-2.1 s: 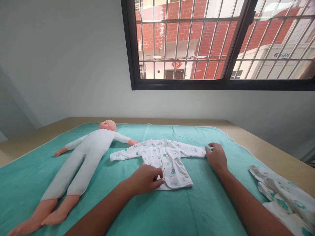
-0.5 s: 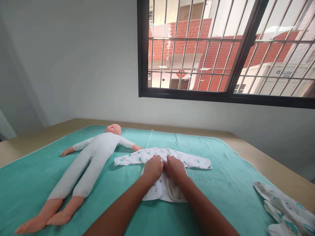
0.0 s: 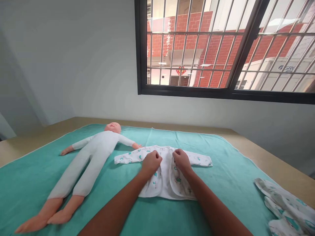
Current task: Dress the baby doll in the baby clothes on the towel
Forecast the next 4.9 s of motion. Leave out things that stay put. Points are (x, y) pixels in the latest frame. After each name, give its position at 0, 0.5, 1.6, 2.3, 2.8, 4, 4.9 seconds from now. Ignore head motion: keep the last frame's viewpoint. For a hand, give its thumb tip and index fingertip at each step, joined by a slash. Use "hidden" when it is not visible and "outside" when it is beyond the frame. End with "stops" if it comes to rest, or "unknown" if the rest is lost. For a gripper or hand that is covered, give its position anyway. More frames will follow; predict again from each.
baby doll with white cloth body: (100, 146) (100, 146) (100, 146) (100, 146) (100, 146) (100, 147) (163, 156)
white patterned baby shirt: (165, 170) (163, 171) (165, 170) (163, 170) (163, 170) (175, 172) (175, 172)
right hand: (175, 153)/(174, 155) (189, 153)/(187, 152) (197, 173)/(208, 183) (187, 178)/(185, 164) (187, 179)/(185, 165) (122, 126)/(117, 135) (170, 127)/(164, 138)

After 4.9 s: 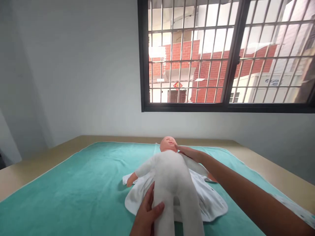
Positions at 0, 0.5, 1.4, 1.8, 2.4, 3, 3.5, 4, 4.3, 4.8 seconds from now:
baby doll with white cloth body: (172, 174) (181, 180) (179, 177) (179, 179) (176, 173) (179, 171) (180, 171) (182, 172) (183, 172) (186, 173)
white patterned baby shirt: (190, 190) (190, 190) (190, 190) (190, 190) (167, 196) (165, 197) (164, 198) (163, 197) (163, 196) (164, 194)
left hand: (161, 199)/(157, 179) (171, 202)/(165, 183) (168, 200)/(164, 185) (168, 197)/(165, 188) (146, 167)/(150, 169) (144, 171)/(146, 169) (149, 172)/(149, 174) unknown
right hand: (175, 144)/(170, 154) (180, 153)/(177, 158) (178, 153)/(176, 155) (162, 160)/(161, 150) (148, 180)/(149, 171) (150, 169)/(153, 168) (151, 166)/(155, 166) (154, 163)/(159, 165) (156, 162)/(161, 165) (161, 161)/(164, 162)

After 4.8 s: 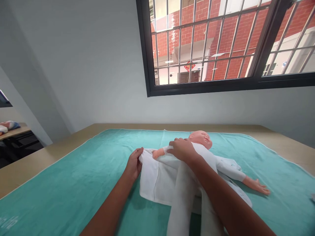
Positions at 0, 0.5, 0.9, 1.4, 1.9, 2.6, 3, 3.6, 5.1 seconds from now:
baby doll with white cloth body: (198, 164) (197, 164) (192, 166) (189, 164) (179, 171) (181, 172) (183, 168) (184, 170) (172, 166)
white patterned baby shirt: (173, 180) (174, 180) (192, 186) (191, 181) (203, 182) (200, 183) (187, 174) (188, 180) (186, 178)
left hand: (144, 148)/(142, 153) (159, 155)/(158, 157) (159, 155)/(158, 157) (162, 153)/(160, 154) (173, 147)/(171, 150) (178, 162)/(179, 154) unknown
right hand: (168, 149)/(172, 150) (166, 155)/(168, 153) (201, 143)/(201, 144) (200, 150)/(199, 144) (189, 154)/(188, 145) (188, 153)/(188, 144) (189, 153)/(188, 146) (209, 173)/(205, 165) (209, 163)/(216, 167)

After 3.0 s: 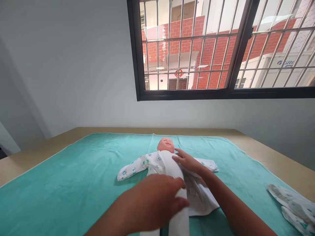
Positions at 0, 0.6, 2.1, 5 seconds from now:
baby doll with white cloth body: (169, 170) (170, 173) (160, 170) (161, 177)
white patterned baby shirt: (172, 176) (172, 181) (172, 180) (165, 172)
right hand: (174, 156)/(173, 149) (191, 174)/(189, 167) (192, 164)/(198, 168) (194, 165)/(187, 156)

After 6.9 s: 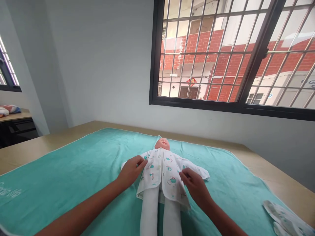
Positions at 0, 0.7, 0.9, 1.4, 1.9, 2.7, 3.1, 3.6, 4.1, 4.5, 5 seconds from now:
left hand: (147, 161)/(144, 168) (163, 145)/(162, 148) (164, 143)/(163, 147) (166, 146)/(164, 147) (164, 145)/(163, 147) (166, 145)/(163, 146) (165, 147)/(164, 145) (165, 148)/(163, 145) (164, 149)/(162, 145) (164, 150)/(162, 145) (164, 147)/(162, 145)
right hand: (180, 172)/(183, 180) (166, 144)/(167, 149) (165, 141)/(166, 147) (167, 143)/(167, 148) (165, 143)/(165, 149) (165, 147)/(164, 148) (165, 149)/(164, 147) (165, 148)/(165, 148) stops

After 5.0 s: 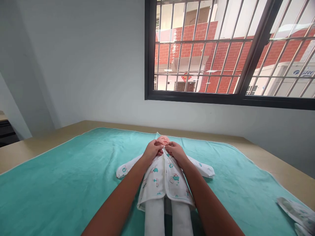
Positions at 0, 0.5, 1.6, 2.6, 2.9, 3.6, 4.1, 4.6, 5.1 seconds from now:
left hand: (165, 146)/(162, 145) (162, 149)/(161, 149) (163, 159)/(164, 160) (164, 160)/(164, 160) (165, 162)/(164, 161) (164, 164)/(163, 157) (165, 164)/(164, 158) stops
right hand: (166, 148)/(167, 148) (164, 146)/(168, 152) (170, 161)/(172, 166) (169, 163)/(165, 161) (171, 164)/(164, 162) (169, 164)/(165, 162) (169, 164)/(167, 164) stops

